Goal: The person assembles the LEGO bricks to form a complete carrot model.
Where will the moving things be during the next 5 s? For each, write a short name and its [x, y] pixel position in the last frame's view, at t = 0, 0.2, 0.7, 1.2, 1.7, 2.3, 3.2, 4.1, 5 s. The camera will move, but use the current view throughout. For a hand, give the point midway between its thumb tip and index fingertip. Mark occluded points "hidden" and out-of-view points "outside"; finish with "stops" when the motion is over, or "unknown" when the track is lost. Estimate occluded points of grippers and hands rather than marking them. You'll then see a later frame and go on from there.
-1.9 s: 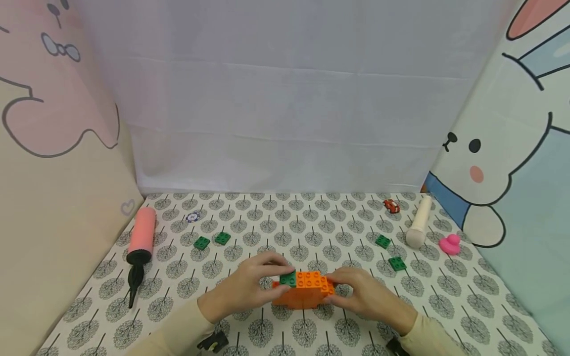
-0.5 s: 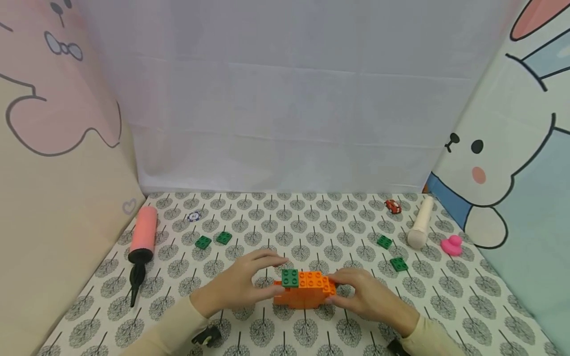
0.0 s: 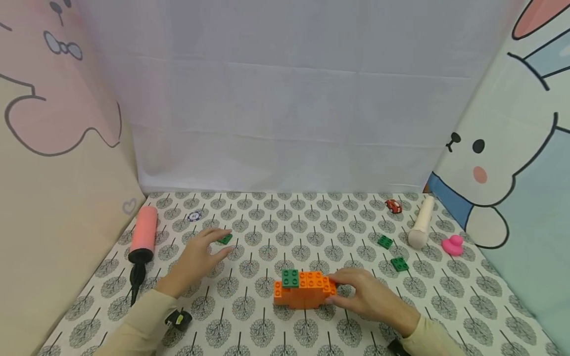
green square brick: [203, 243] [203, 243] [203, 243] [205, 242] [204, 243] [245, 238] [306, 278] stops
left hand: [230, 241] [217, 237] [206, 241] [207, 243] [205, 243] [243, 240] [305, 280] stops

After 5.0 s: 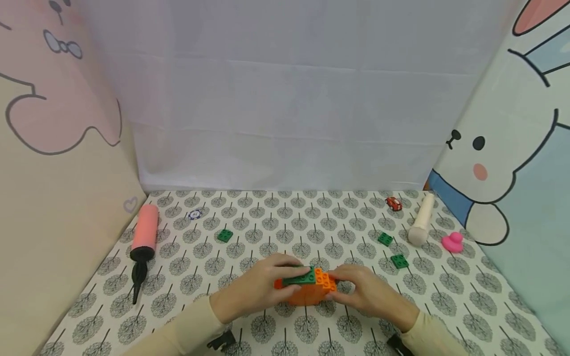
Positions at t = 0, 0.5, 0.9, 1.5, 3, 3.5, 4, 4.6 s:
green square brick: [400, 261] [400, 261] [400, 261] [400, 262] [331, 270] [324, 273] stops
right hand: [321, 286] [321, 287] [345, 274] [394, 263] [328, 273] [319, 276] stops

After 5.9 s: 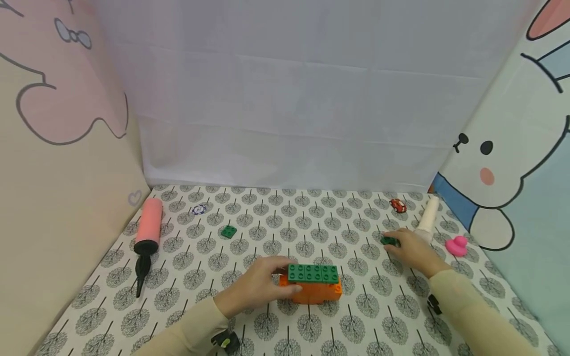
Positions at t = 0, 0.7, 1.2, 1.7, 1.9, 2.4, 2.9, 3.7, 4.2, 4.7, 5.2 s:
green square brick: [389, 240] [346, 261] [339, 276] stops
green square brick: [229, 231] [229, 231] [229, 231] [229, 231] [229, 231] [229, 231] [229, 231] [229, 231] [237, 232] [280, 261] [290, 270]
left hand: [301, 283] [302, 282] [301, 281] [302, 281] [302, 281] [301, 281] [289, 269] [229, 231] [240, 234] [280, 262] [291, 272]
right hand: [382, 241] [344, 263] [335, 277] [330, 276] stops

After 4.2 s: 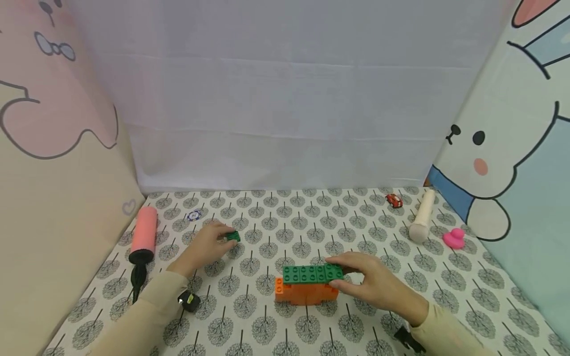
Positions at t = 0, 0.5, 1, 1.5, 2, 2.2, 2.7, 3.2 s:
green square brick: [232, 236] [272, 264] [282, 273] stops
left hand: [235, 238] [275, 264] [286, 274] stops

